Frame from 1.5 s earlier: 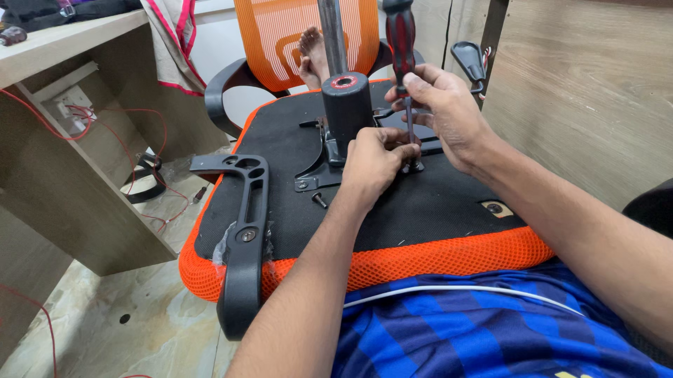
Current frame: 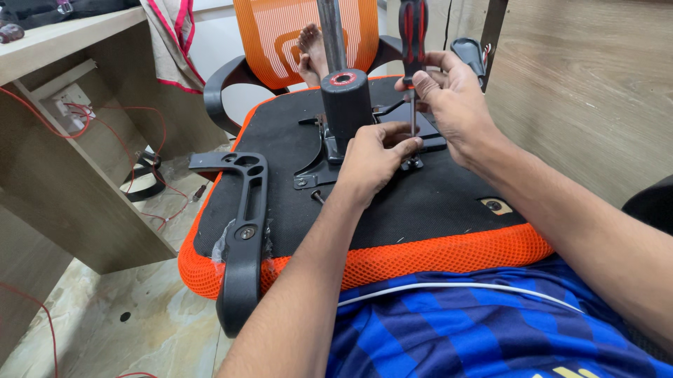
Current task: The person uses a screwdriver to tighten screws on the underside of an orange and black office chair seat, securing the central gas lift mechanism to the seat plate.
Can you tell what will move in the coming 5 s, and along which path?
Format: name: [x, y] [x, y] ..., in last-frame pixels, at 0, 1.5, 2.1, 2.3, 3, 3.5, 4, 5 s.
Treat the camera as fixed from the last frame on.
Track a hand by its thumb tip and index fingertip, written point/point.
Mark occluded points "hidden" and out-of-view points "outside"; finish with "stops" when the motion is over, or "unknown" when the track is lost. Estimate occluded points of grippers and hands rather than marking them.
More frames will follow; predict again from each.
red and black screwdriver: [412, 55] [419, 57] [401, 58] [397, 59] [400, 57] [413, 56] stops
left hand: [424, 138]/[417, 126] [414, 145]/[408, 141] [418, 134]/[418, 129] [414, 139]/[406, 139] [420, 139]/[412, 139] [419, 137]/[417, 129] [420, 139]/[422, 129] [416, 142]/[415, 136]
right hand: [415, 70]/[412, 61] [404, 75]/[400, 72] [408, 76]/[399, 70] [394, 87]/[390, 83] [401, 77]/[395, 70] [409, 66]/[398, 68] [415, 68]/[406, 59] [408, 79]/[410, 64]

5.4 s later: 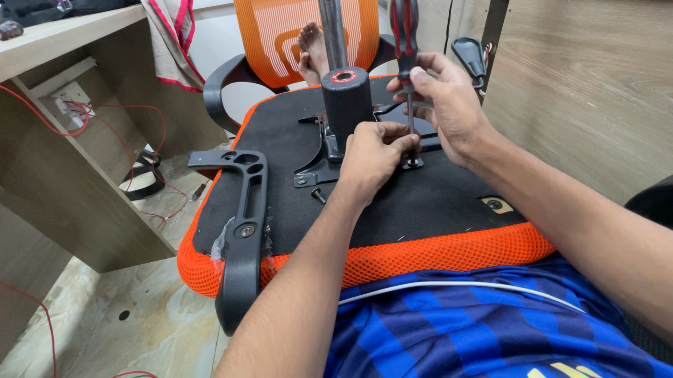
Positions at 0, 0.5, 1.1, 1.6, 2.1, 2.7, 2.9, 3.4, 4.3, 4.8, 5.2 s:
red and black screwdriver: [406, 57] [414, 57] [438, 54] [434, 57] [434, 58] [410, 72] [409, 72] stops
dark metal screw: [413, 161] [413, 160] [412, 157] [412, 158] [411, 159] [390, 108] [386, 104] [380, 103] [375, 103] stops
left hand: [418, 137]/[418, 138] [424, 144]/[416, 143] [412, 164]/[415, 141] [420, 163]/[418, 137] [410, 164]/[417, 143] [395, 113]/[388, 96] [391, 109]/[386, 94] [386, 105]/[376, 98] [385, 103]/[369, 96] stops
right hand: [417, 72]/[406, 66] [404, 75]/[400, 74] [417, 70]/[418, 67] [415, 78]/[418, 70] [416, 79]/[418, 71] [396, 94]/[396, 100] [394, 97]/[397, 101] [390, 92]/[396, 103] [386, 91]/[386, 101] [390, 87]/[392, 103] [387, 91]/[386, 103]

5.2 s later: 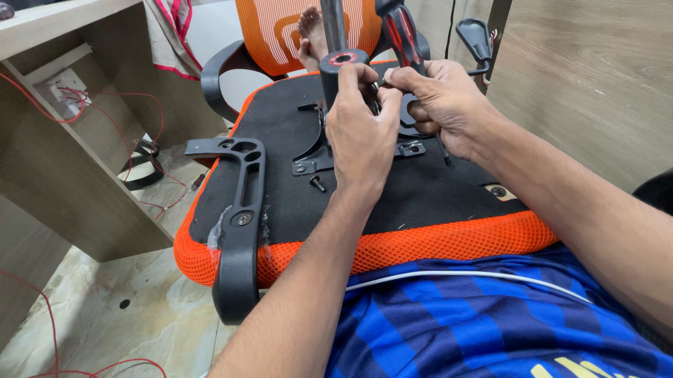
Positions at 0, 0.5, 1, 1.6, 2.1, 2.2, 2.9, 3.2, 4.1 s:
red and black screwdriver: [409, 53] [410, 54] [403, 67] [371, 128] [383, 109] [380, 109] [378, 97] [391, 93] [415, 120]
dark metal screw: [318, 184] [318, 184] [318, 184] hidden hidden hidden [352, 109] [352, 105] [406, 149]
left hand: [386, 85]/[371, 82] [394, 87]/[376, 83] [391, 143]/[399, 146] [320, 164]/[304, 167] [324, 162]/[311, 167] [330, 159]/[317, 165] [353, 102]/[351, 111] [360, 97]/[359, 107] [400, 150]/[399, 146]
right hand: [390, 72]/[390, 85] [393, 76]/[398, 91] [383, 97]/[383, 106] [368, 146]/[372, 134] [375, 129]/[377, 121] [374, 131]/[379, 129] [362, 130]/[360, 122] [386, 126]/[378, 115] [419, 153]/[420, 129]

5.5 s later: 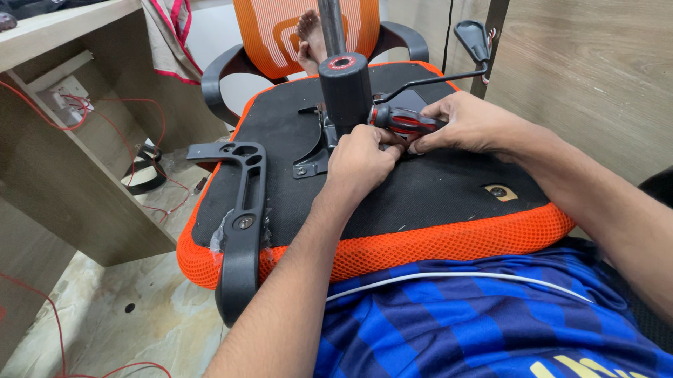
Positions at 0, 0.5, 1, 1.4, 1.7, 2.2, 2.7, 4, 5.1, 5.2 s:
red and black screwdriver: [416, 124] [417, 123] [425, 43] [428, 41] [421, 41] [414, 44] [413, 44] [409, 45] [411, 45] [414, 47]
dark metal screw: [406, 150] [403, 150] [419, 145] [412, 143] [416, 147] hidden hidden hidden hidden hidden
left hand: [398, 151]/[400, 145] [393, 151]/[396, 144] [393, 125]/[397, 126] [398, 137]/[406, 135] [426, 135]/[409, 135] [421, 131]/[417, 127] [416, 131]/[419, 133] [422, 131]/[415, 128] [428, 141]/[411, 142] [421, 135]/[411, 131]
right hand: [413, 153]/[414, 140] [406, 150]/[424, 138] [417, 41]/[411, 40] [420, 26]/[415, 25] [409, 38]/[408, 33] [410, 53]/[400, 38] [414, 51]/[393, 49] [407, 62]/[396, 49] [406, 67]/[407, 49] [402, 69]/[408, 47]

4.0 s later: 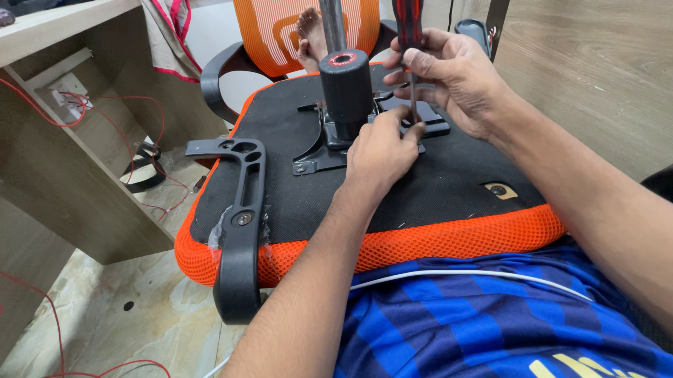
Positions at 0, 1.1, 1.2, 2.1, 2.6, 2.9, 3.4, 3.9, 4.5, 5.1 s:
red and black screwdriver: [410, 40] [413, 40] [415, 42] [412, 41] [411, 41] [423, 39] [417, 41] [426, 41] [414, 38] [410, 38]
left hand: [423, 128]/[415, 124] [429, 138]/[411, 139] [422, 131]/[412, 128] [419, 133]/[413, 127] [419, 129]/[413, 124] [418, 127]/[416, 122] [420, 128]/[414, 124] [421, 128]/[415, 123] [423, 127]/[411, 122] [420, 126]/[410, 120]
right hand: [408, 57]/[397, 44] [407, 62]/[408, 44] [403, 64]/[409, 42] [406, 57]/[400, 47] [412, 54]/[395, 48] [399, 58]/[396, 48] [396, 68]/[398, 49] [405, 62]/[416, 41] [392, 71]/[396, 47] [393, 71]/[402, 53]

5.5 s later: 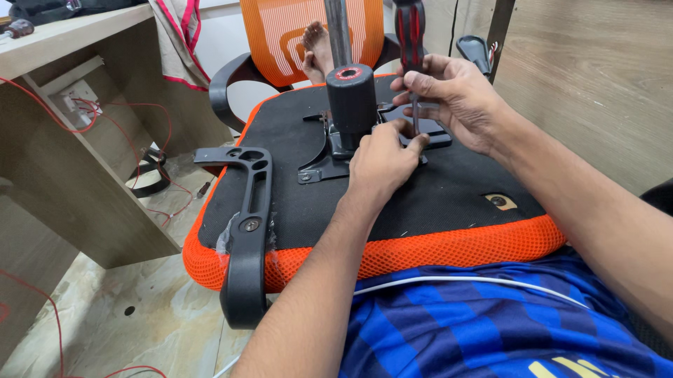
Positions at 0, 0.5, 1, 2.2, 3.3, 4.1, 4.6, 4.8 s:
red and black screwdriver: [412, 57] [420, 57] [417, 59] [409, 60] [421, 56] [426, 54] [433, 57] [417, 58]
right hand: [408, 76]/[402, 70] [411, 75]/[404, 68] [427, 70]/[399, 64] [408, 78]/[407, 68] [406, 82]/[406, 73] [420, 59]/[400, 51] [428, 55]/[416, 52] [413, 65]/[404, 58]

